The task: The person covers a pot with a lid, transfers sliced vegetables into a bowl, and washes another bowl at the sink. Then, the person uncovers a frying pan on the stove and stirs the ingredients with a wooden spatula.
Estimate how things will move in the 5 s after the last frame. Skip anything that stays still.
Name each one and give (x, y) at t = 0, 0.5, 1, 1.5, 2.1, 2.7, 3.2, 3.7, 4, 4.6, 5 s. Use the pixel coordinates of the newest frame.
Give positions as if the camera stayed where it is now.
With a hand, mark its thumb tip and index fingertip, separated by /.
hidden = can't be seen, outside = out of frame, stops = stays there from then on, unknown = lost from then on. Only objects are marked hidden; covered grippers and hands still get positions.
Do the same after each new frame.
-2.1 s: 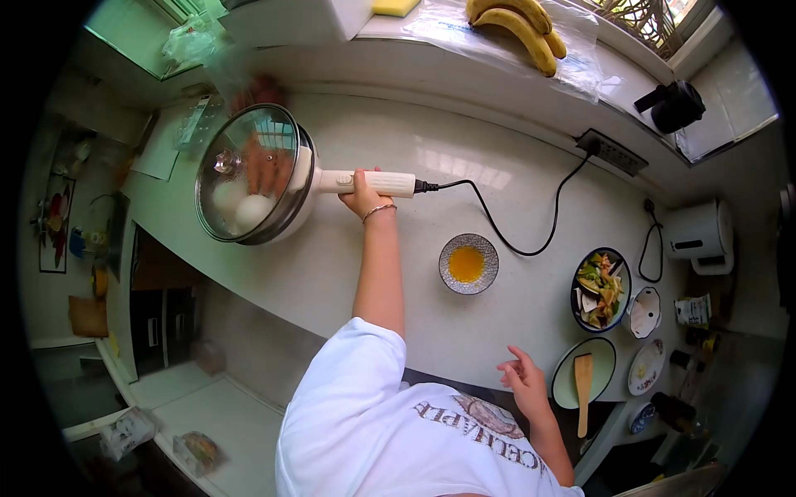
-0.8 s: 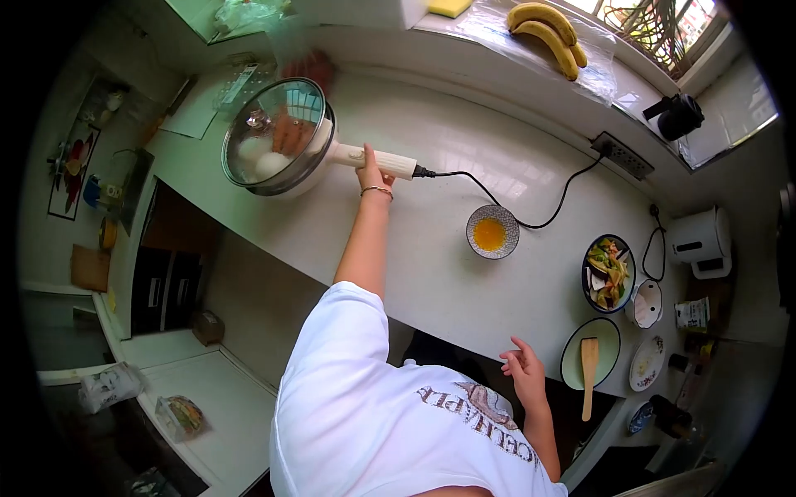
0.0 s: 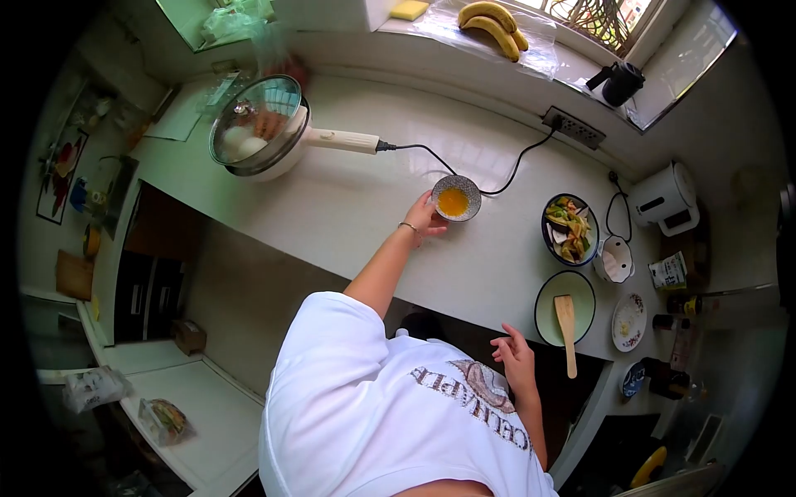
small patterned bowl of egg: (455, 199) (473, 212) (473, 206) stops
empty green enamel bowl: (565, 308) (565, 308) (565, 308) (565, 308) (565, 308) (566, 308) (578, 311) (573, 307) (568, 304) (523, 286) (520, 282)
wooden spatula: (567, 329) (567, 329) (567, 329) (567, 329) (567, 329) (567, 330) (576, 333) (570, 330) (566, 327) (531, 308) (529, 305)
left hand: (438, 202)/(436, 193) (455, 216)/(454, 204) (443, 263)/(447, 264) (529, 427)/(526, 425) (531, 406)/(521, 405) (542, 310)/(539, 299) (559, 311)/(559, 303) (555, 303)/(556, 301) (551, 301)/(552, 298) (499, 293)/(500, 284) (497, 292)/(497, 284)
right hand: (501, 342)/(504, 326) (521, 359)/(523, 345) (529, 386)/(531, 370) (561, 428)/(564, 415) (564, 438)/(562, 435) (581, 404)/(574, 406) (571, 413)/(566, 412) (572, 416)/(566, 414) (570, 416)/(564, 415) (571, 403)/(565, 404) (570, 400)/(564, 400)

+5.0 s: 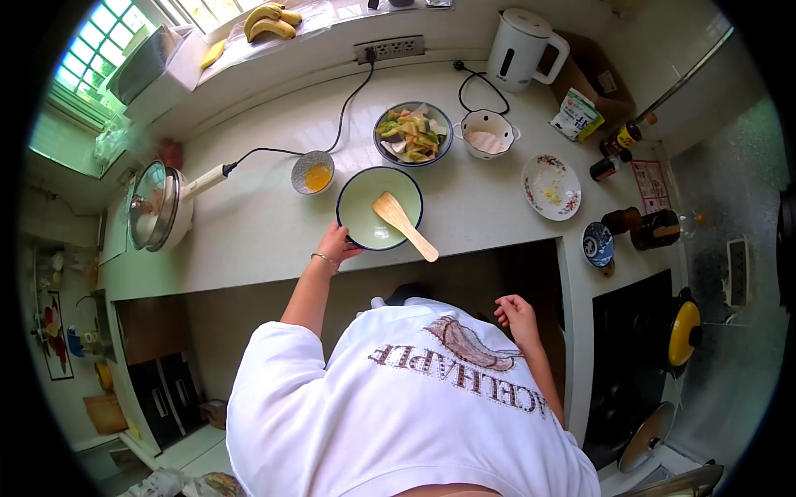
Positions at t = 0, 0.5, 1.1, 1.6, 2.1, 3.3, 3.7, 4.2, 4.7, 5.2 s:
blue-rimmed bowl of sliced vegetables: (413, 134) (413, 134) (418, 126) (417, 117) (418, 120) stops
left hand: (352, 227)/(356, 221) (356, 148)/(347, 136) (386, 138)/(390, 134) (387, 128)/(392, 121) (390, 127)/(390, 123) (385, 128)/(389, 124) (378, 131)/(378, 125) (381, 143)/(381, 145) (426, 200)/(414, 205) (474, 279)/(465, 293)
right hand: (505, 299)/(499, 303) (514, 309)/(508, 312) (519, 326)/(513, 327) (512, 323)/(506, 324) (508, 326)/(502, 326) (492, 300)/(487, 301) (504, 290)/(498, 292) (532, 283)/(526, 285) (530, 253)/(524, 253) (553, 214)/(547, 213)

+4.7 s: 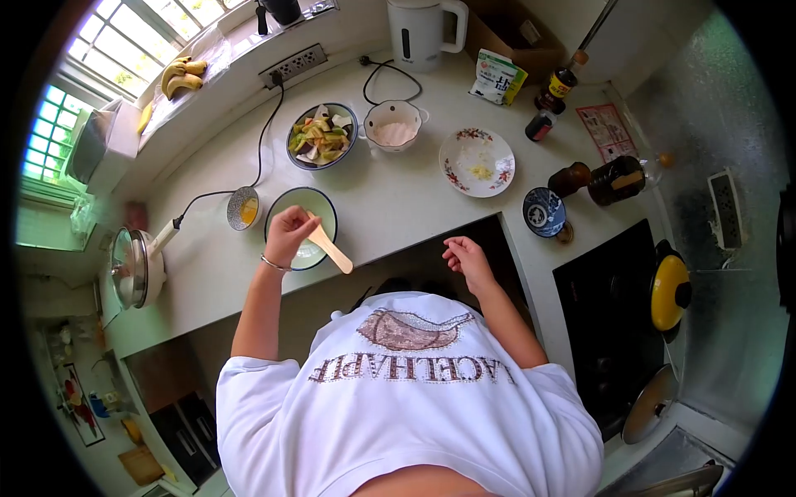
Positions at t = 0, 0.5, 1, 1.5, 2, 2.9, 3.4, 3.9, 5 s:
blue-rimmed bowl of sliced vegetables: (322, 137) (322, 137) (322, 137) (322, 137) (322, 136) (424, 135) (451, 168) (435, 191) (436, 184)
green and orange pepper slices: (320, 137) (320, 137) (320, 137) (320, 137) (319, 136) (420, 132) (441, 162) (428, 182) (482, 136)
left hand: (317, 219)/(306, 227) (368, 289)/(363, 305) (378, 288)/(384, 295) (286, 184)/(285, 175) (299, 155)/(302, 146) (401, 168)/(392, 136) (432, 197)/(422, 167) (420, 221)/(411, 194) (421, 216)/(404, 190)
right hand: (454, 243)/(449, 243) (480, 193)/(474, 193) (478, 181)/(471, 180) (474, 190)/(468, 191) (447, 209)/(441, 206) (447, 150)/(458, 113) (446, 166)/(453, 135) (431, 183)/(430, 164) (479, 142)/(484, 131)

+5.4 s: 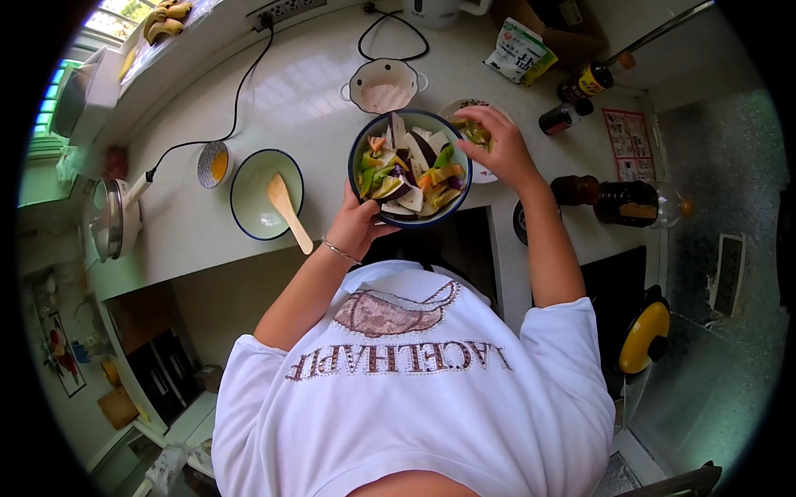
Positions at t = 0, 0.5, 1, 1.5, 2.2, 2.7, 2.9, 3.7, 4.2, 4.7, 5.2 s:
blue-rimmed bowl of sliced vegetables: (409, 168) (409, 169) (408, 172) (406, 174) (400, 176) (399, 181) (401, 180) (432, 186) (438, 189) (437, 184) (440, 192)
left hand: (383, 208)/(372, 171) (384, 206)/(376, 166) (382, 207)/(374, 168) (380, 206)/(373, 170) (376, 214)/(366, 178) (374, 218)/(365, 182) (375, 217)/(366, 182) (403, 215)/(399, 172) (408, 214)/(404, 173) (406, 213)/(404, 169) (409, 218)/(410, 173)
right hand: (461, 152)/(464, 120) (451, 203)/(432, 172) (442, 204)/(425, 183) (434, 176)/(433, 160) (517, 105)/(527, 97) (492, 130)/(496, 113) (497, 125)/(499, 113) (410, 209)/(394, 164) (407, 208)/(398, 174) (401, 194)/(398, 165) (411, 202)/(403, 179)

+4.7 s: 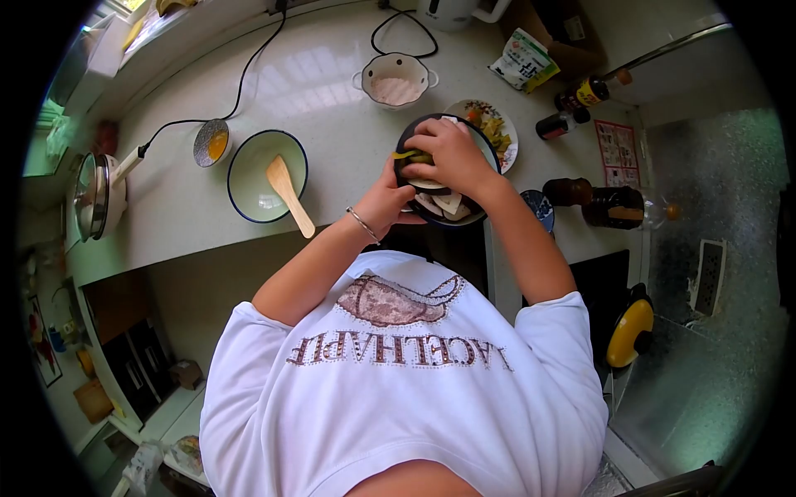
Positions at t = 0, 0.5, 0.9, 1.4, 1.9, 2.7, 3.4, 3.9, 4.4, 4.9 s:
blue-rimmed bowl of sliced vegetables: (448, 169) (450, 176) (454, 180) (453, 176) (452, 177) (450, 179) (425, 174) (410, 173) (412, 172) (431, 173)
right hand: (414, 174)/(414, 146) (423, 183)/(417, 160) (433, 184)/(427, 162) (427, 162)/(428, 148) (439, 123)/(435, 121) (436, 177)/(436, 160) (501, 103)/(504, 102) (483, 123)/(492, 112) (492, 136)/(493, 108) (443, 138)/(440, 123)

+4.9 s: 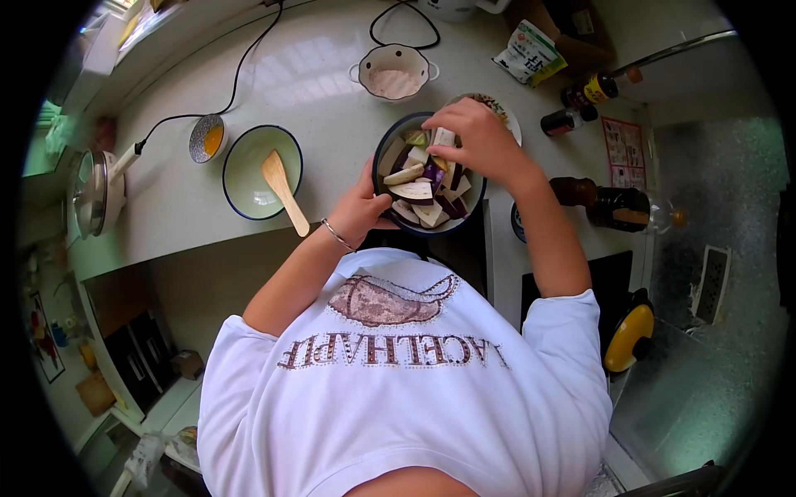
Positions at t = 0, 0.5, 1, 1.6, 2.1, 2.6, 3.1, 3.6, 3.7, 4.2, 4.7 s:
blue-rimmed bowl of sliced vegetables: (429, 174) (430, 174) (418, 165) (419, 162) (418, 164) (432, 172) (403, 164) (411, 137) (413, 137) (396, 174) (389, 152)
left hand: (394, 200)/(388, 154) (397, 199)/(394, 157) (387, 195)/(383, 156) (388, 192)/(383, 154) (389, 195)/(381, 152) (403, 201)/(391, 155) (369, 196)/(369, 163) (376, 180)/(377, 145) (374, 177)/(374, 143) (375, 206)/(372, 175) (374, 190)/(364, 159)
right hand: (441, 139)/(438, 123) (448, 122)/(447, 112) (460, 145)/(456, 134) (449, 150)/(449, 145) (455, 121)/(456, 112) (413, 137)/(419, 137) (494, 120)/(500, 120) (502, 114)/(511, 129) (504, 118)/(509, 129) (466, 131)/(460, 131) (424, 85)/(416, 80)

